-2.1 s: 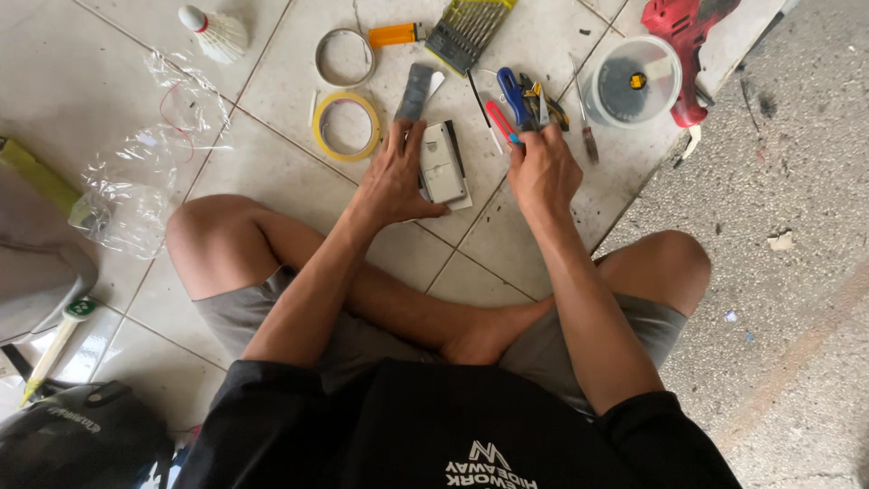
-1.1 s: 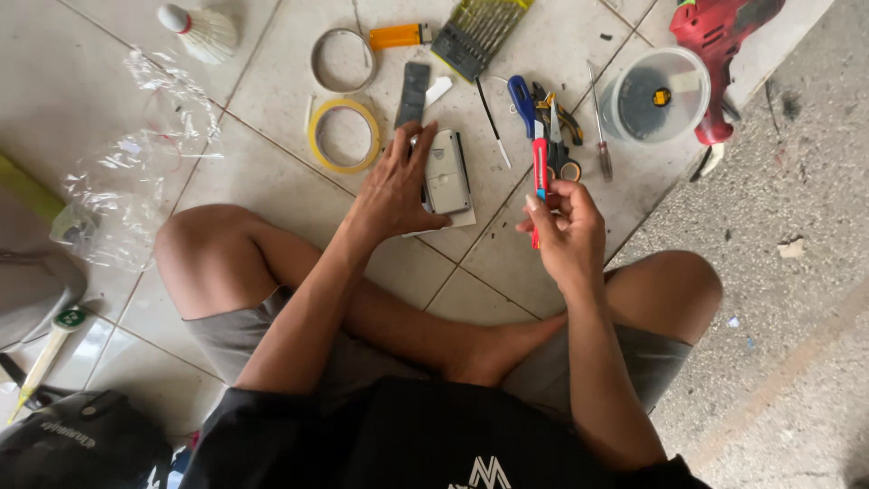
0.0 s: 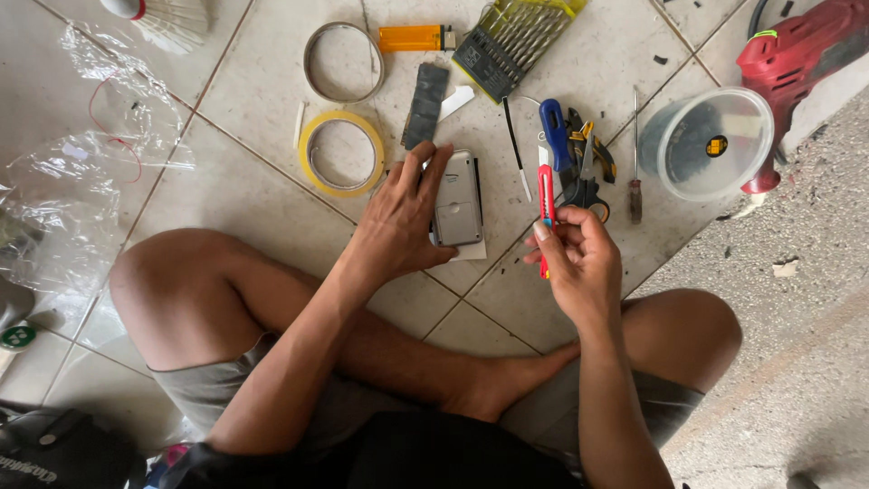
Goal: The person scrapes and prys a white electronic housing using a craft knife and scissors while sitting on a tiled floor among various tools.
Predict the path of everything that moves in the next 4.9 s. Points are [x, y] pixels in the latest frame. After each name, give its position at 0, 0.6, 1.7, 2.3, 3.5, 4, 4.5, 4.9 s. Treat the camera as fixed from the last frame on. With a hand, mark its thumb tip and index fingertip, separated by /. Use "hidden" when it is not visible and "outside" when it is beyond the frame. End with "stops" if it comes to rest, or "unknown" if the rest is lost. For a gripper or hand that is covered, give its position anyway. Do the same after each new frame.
red craft knife: [547, 204] [555, 197] [548, 195] [540, 194] [523, 216] [515, 214] [519, 212] [543, 204]
right hand: [537, 227]/[548, 212] [546, 220]/[559, 207] [540, 219]/[553, 205] [532, 219]/[548, 205] [519, 230]/[533, 209] [507, 230]/[511, 204] [516, 225]/[514, 201] [535, 221]/[554, 189]

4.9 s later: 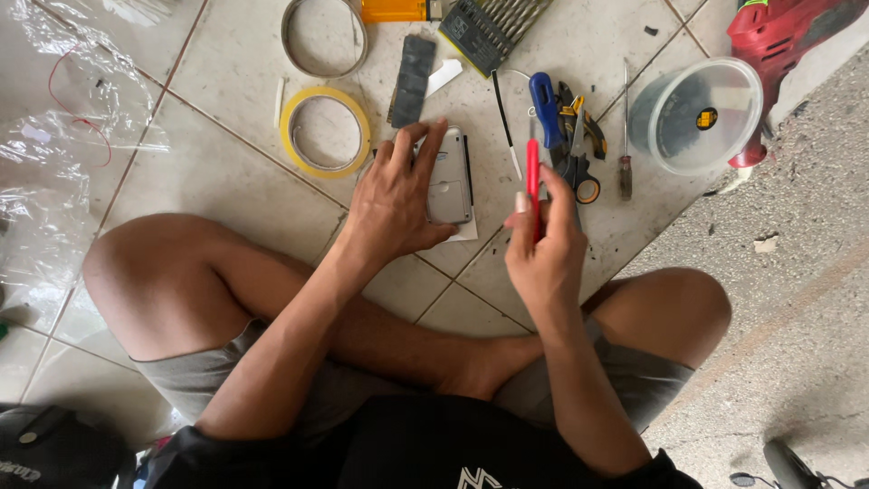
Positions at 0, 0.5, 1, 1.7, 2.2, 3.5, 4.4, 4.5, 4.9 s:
red craft knife: [532, 181] [546, 193] [482, 185] [471, 176] [471, 178] [471, 187] [473, 208] [474, 211] [475, 227]
right hand: [525, 198]/[543, 165] [538, 211]/[557, 176] [481, 203]/[480, 168] [476, 201]/[471, 165] [476, 206]/[472, 165] [479, 218]/[475, 177] [478, 246]/[476, 202] [480, 250]/[477, 206] [481, 273]/[480, 224]

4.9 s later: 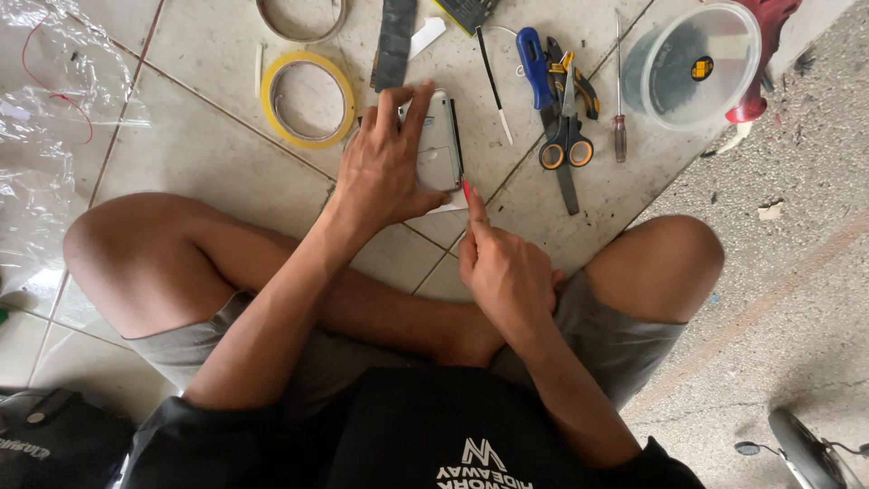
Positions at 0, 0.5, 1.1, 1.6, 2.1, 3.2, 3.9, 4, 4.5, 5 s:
red craft knife: [467, 194] [470, 204] [474, 154] [461, 139] [460, 140] [495, 207] [539, 186] [537, 188] [486, 219] [475, 214]
white electronic housing: [434, 143] [434, 143] [434, 144] [431, 142] [430, 143] [434, 146] [440, 179] stops
left hand: [449, 197]/[425, 84] [449, 200]/[426, 84] [442, 196]/[426, 86] [440, 198]/[427, 85] [439, 197]/[428, 85] [450, 199]/[427, 92] [446, 234]/[434, 128] stops
right hand: [475, 241]/[472, 191] [477, 250]/[474, 202] [475, 177]/[473, 131] [464, 166]/[461, 126] [464, 167]/[461, 128] [494, 228]/[495, 184] [534, 204]/[538, 176] [535, 208]/[538, 181] [486, 242]/[491, 210] [477, 244]/[480, 209]

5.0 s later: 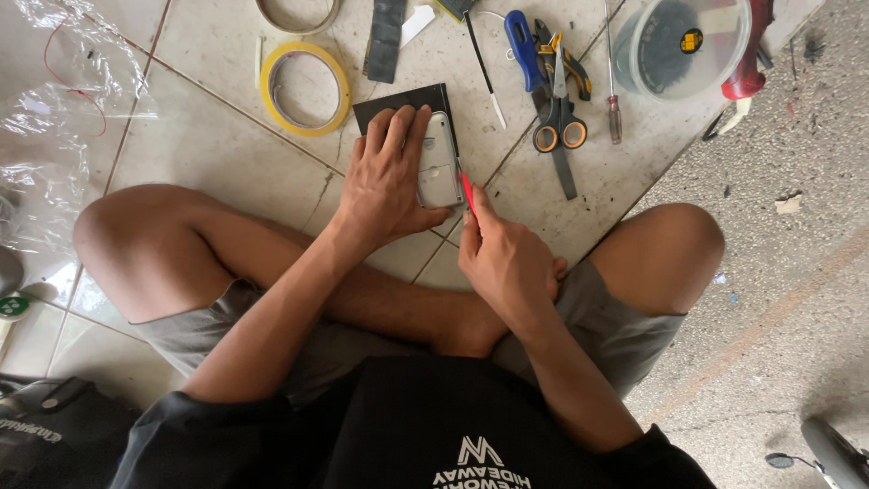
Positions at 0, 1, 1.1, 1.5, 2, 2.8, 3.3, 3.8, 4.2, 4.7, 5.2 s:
red craft knife: [468, 194] [469, 212] [469, 214] [474, 230] [470, 193] [476, 229] [514, 190] [477, 201] [509, 184] [516, 142] [535, 155]
white electronic housing: [433, 160] [434, 160] [434, 160] [436, 160] [433, 161] [435, 162] [431, 162] [431, 161] [431, 161] [431, 163] [412, 168]
thin black strip with white tip: hidden hidden hidden hidden hidden hidden [457, 144] [452, 141] [474, 131] [469, 129] [474, 108]
left hand: [442, 217]/[424, 113] [445, 215]/[424, 112] [445, 217]/[424, 112] [448, 215]/[424, 111] [440, 217]/[423, 113] [442, 220]/[423, 114] [443, 218]/[418, 113] [440, 215]/[420, 112] [441, 219]/[419, 113] [441, 224]/[417, 106] [477, 170]/[477, 143]
right hand: [470, 224]/[474, 190] [473, 243]/[479, 211] [475, 245]/[481, 216] [474, 257]/[480, 230] [472, 221]/[473, 187] [478, 254]/[482, 222] [506, 207]/[512, 172] [476, 220]/[474, 189] [511, 200]/[508, 172] [509, 157]/[525, 156] [484, 175]/[493, 174]

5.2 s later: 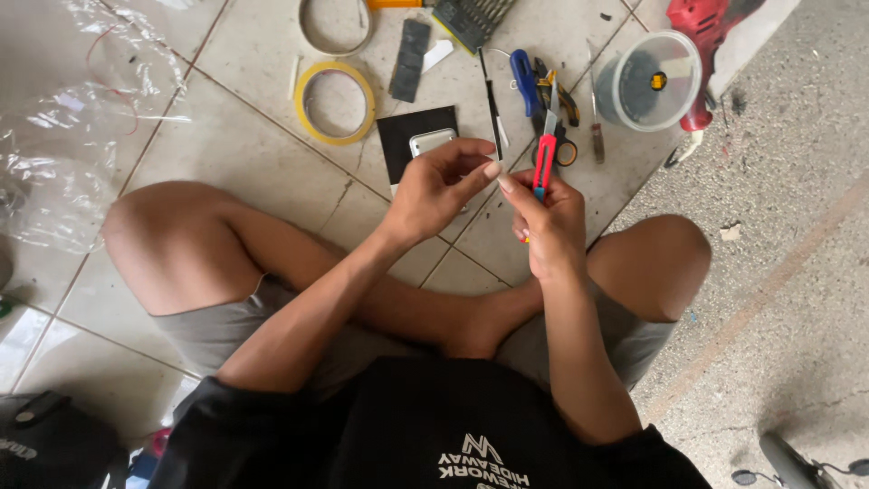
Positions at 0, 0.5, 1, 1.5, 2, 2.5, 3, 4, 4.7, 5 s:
red craft knife: [545, 163] [538, 165] [536, 130] [563, 137] [565, 136] [551, 139] [547, 134] [543, 128] stops
white electronic housing: [437, 168] [437, 168] [437, 168] [445, 176] [441, 148] [446, 138] [444, 132] stops
thin black strip with white tip: [493, 122] [485, 127] [502, 98] [528, 96] stops
left hand: [497, 173]/[494, 152] [479, 163]/[481, 166] [405, 105]/[389, 130] [445, 240]/[440, 126] [444, 204]/[428, 100] [448, 197]/[431, 93] [446, 194]/[430, 86] [444, 193]/[429, 87] [452, 193]/[430, 86] [450, 190]/[431, 85]
right hand: [500, 179]/[506, 180] [495, 181]/[499, 187] [510, 140]/[513, 149] [535, 144]/[535, 148] [536, 145]/[533, 153] [527, 150]/[524, 156] [525, 147]/[523, 153] [522, 141]/[518, 141] [523, 139]/[519, 142] [532, 138]/[539, 134]

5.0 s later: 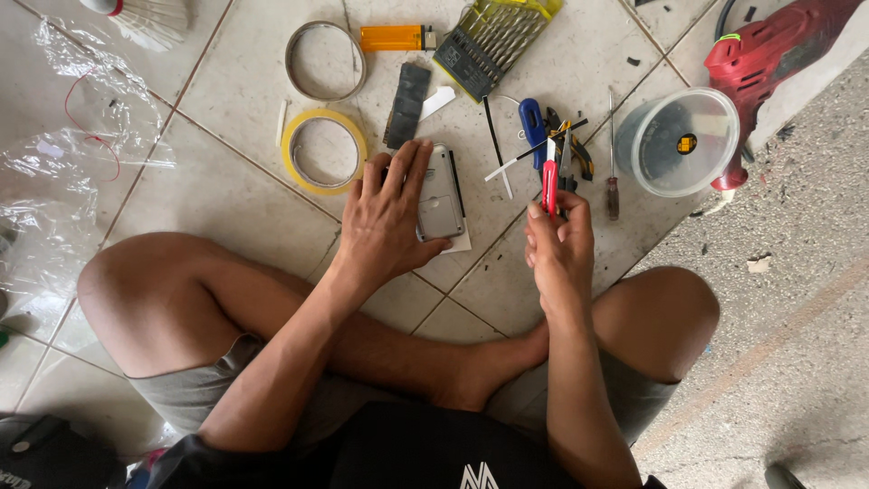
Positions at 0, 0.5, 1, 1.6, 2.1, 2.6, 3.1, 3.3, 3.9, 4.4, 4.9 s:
red craft knife: [550, 192] [558, 186] [503, 199] [525, 192] [484, 204] [474, 206] [464, 199] [463, 198] [466, 210] [467, 214] [470, 241]
right hand: [534, 205]/[544, 196] [545, 202]/[557, 195] [491, 211]/[504, 192] [519, 204]/[528, 189] [478, 214]/[487, 189] [471, 215]/[475, 193] [465, 219]/[468, 196] [465, 220]/[467, 197] [469, 238]/[471, 212] [470, 244]/[472, 218] [476, 270]/[476, 244]

